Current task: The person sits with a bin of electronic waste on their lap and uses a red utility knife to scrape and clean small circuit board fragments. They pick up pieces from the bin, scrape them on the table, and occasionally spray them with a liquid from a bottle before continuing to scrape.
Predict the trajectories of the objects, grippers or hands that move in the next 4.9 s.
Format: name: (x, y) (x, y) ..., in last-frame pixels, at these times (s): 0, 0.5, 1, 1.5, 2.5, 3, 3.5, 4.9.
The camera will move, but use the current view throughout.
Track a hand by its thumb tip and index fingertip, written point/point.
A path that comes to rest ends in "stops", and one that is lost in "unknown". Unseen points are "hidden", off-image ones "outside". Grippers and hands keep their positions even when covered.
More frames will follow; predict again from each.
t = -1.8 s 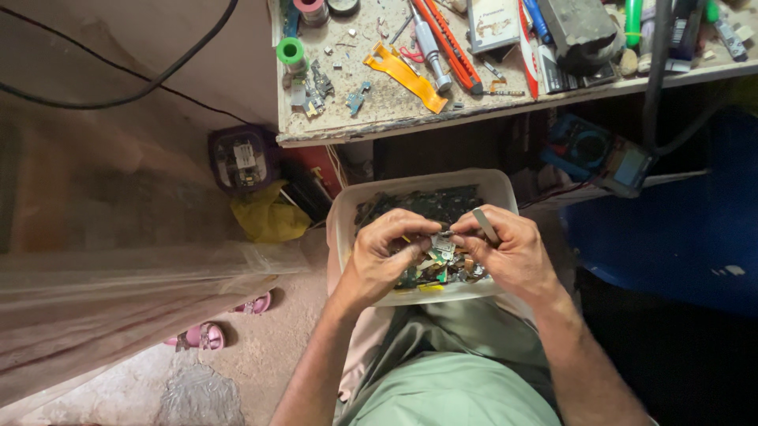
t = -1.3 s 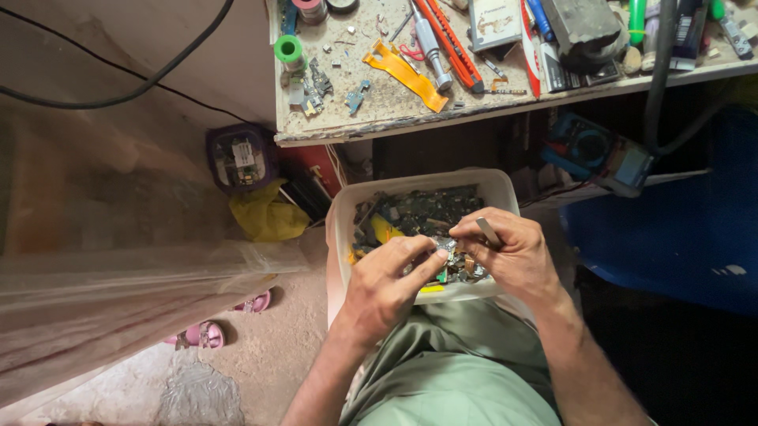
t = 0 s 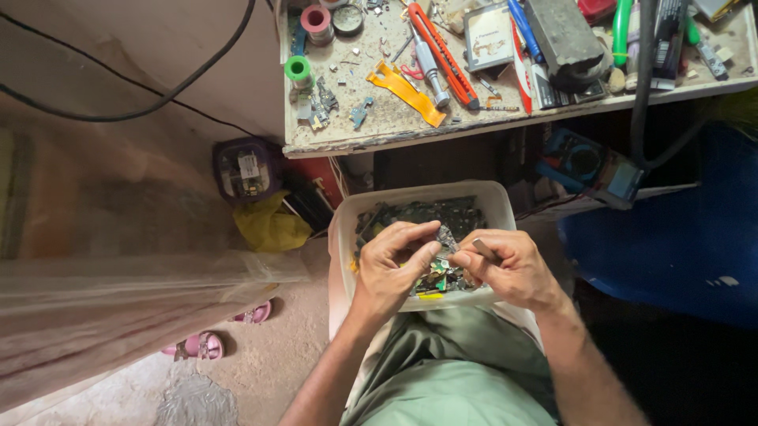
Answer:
small circuit board fragment: (447, 240) (450, 241) (450, 242) (449, 243) (397, 189) (391, 118) stops
metal tweezers: (488, 253) (490, 252) (487, 254) (490, 243) (510, 125) (451, 43) (450, 56) (450, 56)
red utility knife: (443, 56) (443, 56) (443, 56) (443, 56) (443, 56) (443, 56) (436, 59) (463, 87)
left hand: (435, 250)/(436, 227) (441, 251)/(439, 226) (442, 252)/(440, 229) (442, 249)/(434, 229) (388, 196)/(384, 168) (377, 120)/(383, 90) (379, 121)/(381, 94) (377, 117)/(378, 103)
right hand: (461, 260)/(464, 271) (464, 262)/(464, 269) (461, 263)/(469, 276) (463, 261)/(461, 247) (510, 147)/(514, 117) (462, 69)/(462, 63) (447, 79)/(461, 73) (464, 115)/(445, 94)

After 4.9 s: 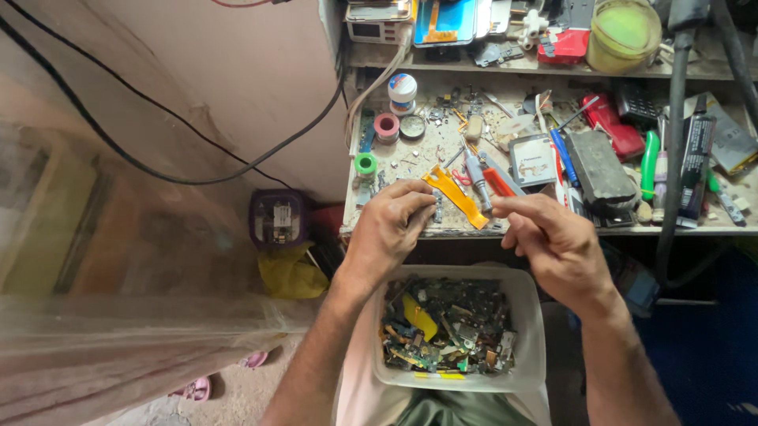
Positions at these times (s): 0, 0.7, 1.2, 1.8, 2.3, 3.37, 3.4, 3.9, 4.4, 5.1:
red utility knife: (512, 199) (544, 228) (508, 237) (551, 241) (519, 243) (537, 265) (535, 272) (535, 325) (553, 291) (510, 241)
left hand: (431, 210)/(433, 198) (437, 216)/(435, 202) (437, 215)/(433, 201) (437, 214)/(435, 201) (436, 218)/(436, 202) (440, 225)/(440, 202) (443, 233)/(442, 207) (432, 321)/(440, 324) (307, 269)/(302, 267) (431, 225)/(436, 214)
right hand: (510, 221)/(494, 201) (531, 223)/(519, 199) (489, 236)/(481, 212) (535, 233)/(531, 204) (492, 237)/(490, 219) (513, 263)/(512, 245) (510, 273)/(510, 253) (514, 332)/(508, 309) (551, 287)/(537, 270) (493, 240)/(493, 225)

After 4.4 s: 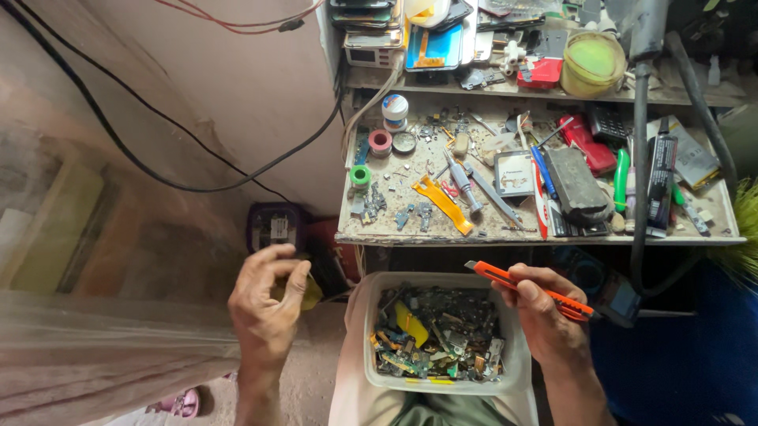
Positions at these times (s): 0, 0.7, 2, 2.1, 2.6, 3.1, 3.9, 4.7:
red utility knife: (532, 291) (491, 244) (481, 258) (481, 259) (484, 258) (483, 257) (496, 249) (496, 259)
left hand: (302, 268)/(297, 267) (418, 229)/(422, 218) (420, 229)/(424, 218) (420, 229)/(424, 218) (420, 229)/(424, 218) (418, 230)/(424, 218) (420, 231)/(425, 221) (425, 235)/(431, 222)
right hand: (530, 288)/(517, 272) (476, 243)/(475, 229) (471, 264)/(461, 247) (470, 264)/(460, 247) (473, 264)/(464, 248) (474, 263)/(463, 246) (481, 257)/(476, 238) (483, 263)/(478, 245)

